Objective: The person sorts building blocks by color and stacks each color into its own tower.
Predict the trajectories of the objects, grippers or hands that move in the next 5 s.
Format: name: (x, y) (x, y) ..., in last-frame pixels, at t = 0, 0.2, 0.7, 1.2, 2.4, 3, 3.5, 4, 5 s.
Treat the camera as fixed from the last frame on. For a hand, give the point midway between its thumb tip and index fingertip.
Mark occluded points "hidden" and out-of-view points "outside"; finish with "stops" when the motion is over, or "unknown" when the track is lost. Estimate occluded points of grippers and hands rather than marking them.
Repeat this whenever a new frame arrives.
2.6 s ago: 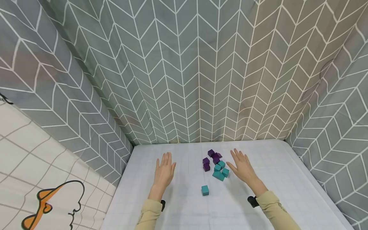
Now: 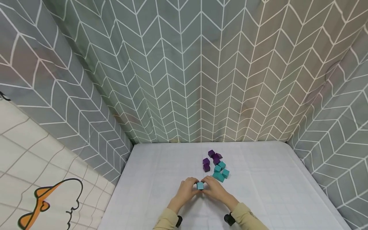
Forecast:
teal cube: (200, 186) (197, 186) (190, 191) (187, 201) (187, 205) stops
teal cube: (225, 173) (225, 173) (225, 173) (225, 173) (225, 173) (225, 173) (226, 173) (225, 172) (218, 162)
left hand: (199, 189) (196, 190) (189, 194) (186, 205) (186, 208) stops
right hand: (200, 190) (197, 190) (189, 196) (187, 206) (194, 196) (223, 171) (226, 173) (226, 174) (217, 165)

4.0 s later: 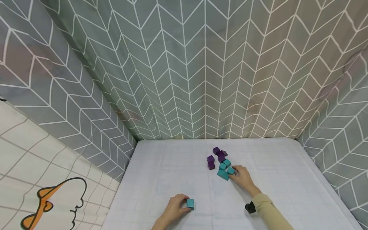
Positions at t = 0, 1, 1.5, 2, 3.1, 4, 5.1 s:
teal cube: (231, 171) (224, 161) (207, 176) (198, 194) (197, 202) stops
right hand: (231, 173) (222, 164) (205, 180) (197, 198) (195, 207) (214, 166) (228, 164)

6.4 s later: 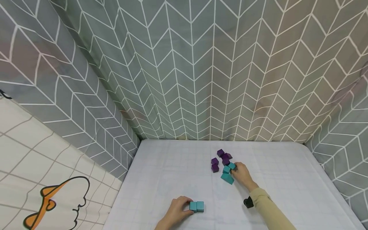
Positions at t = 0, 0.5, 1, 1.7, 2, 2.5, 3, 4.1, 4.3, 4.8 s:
teal cube: (232, 166) (231, 160) (219, 157) (203, 176) (198, 187) (194, 201) stops
right hand: (233, 170) (231, 164) (219, 160) (202, 180) (198, 190) (193, 205) (193, 206) (197, 189) (208, 173) (226, 167)

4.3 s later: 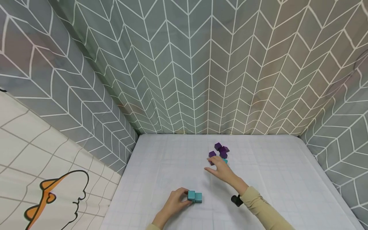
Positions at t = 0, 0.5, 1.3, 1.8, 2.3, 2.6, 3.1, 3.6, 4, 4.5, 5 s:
teal cube: (225, 161) (225, 161) (223, 161) (224, 158) (217, 154) (212, 156) (208, 164) (203, 183) (200, 193) stops
right hand: (205, 166) (223, 161) (224, 163) (224, 160) (216, 155) (212, 158) (207, 167) (201, 187) (198, 197) stops

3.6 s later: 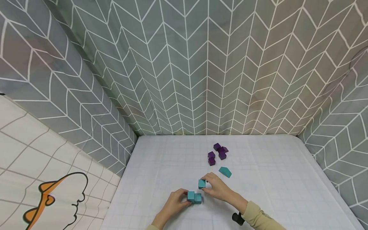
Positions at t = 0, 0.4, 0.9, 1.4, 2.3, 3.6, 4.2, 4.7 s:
teal cube: (202, 183) (199, 194) (198, 196) stops
teal triangular block: (225, 172) (225, 172) (225, 172) (225, 172) (226, 171) (219, 165) (198, 180) (195, 192)
right hand: (200, 187) (197, 198) (196, 200) (195, 200) (225, 171) (220, 168) (199, 183) (195, 195)

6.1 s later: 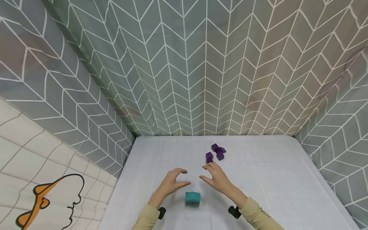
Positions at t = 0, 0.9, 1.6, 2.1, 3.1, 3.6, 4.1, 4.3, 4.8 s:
purple cube: (209, 161) (209, 161) (211, 162) (209, 159) (215, 167) (220, 191) (220, 197) stops
left hand: (188, 180) (205, 163) (205, 165) (208, 163) (213, 170) (217, 193) (217, 200) (217, 201) (216, 203)
right hand: (200, 174) (212, 166) (210, 167) (208, 164) (214, 171) (218, 195) (218, 201) stops

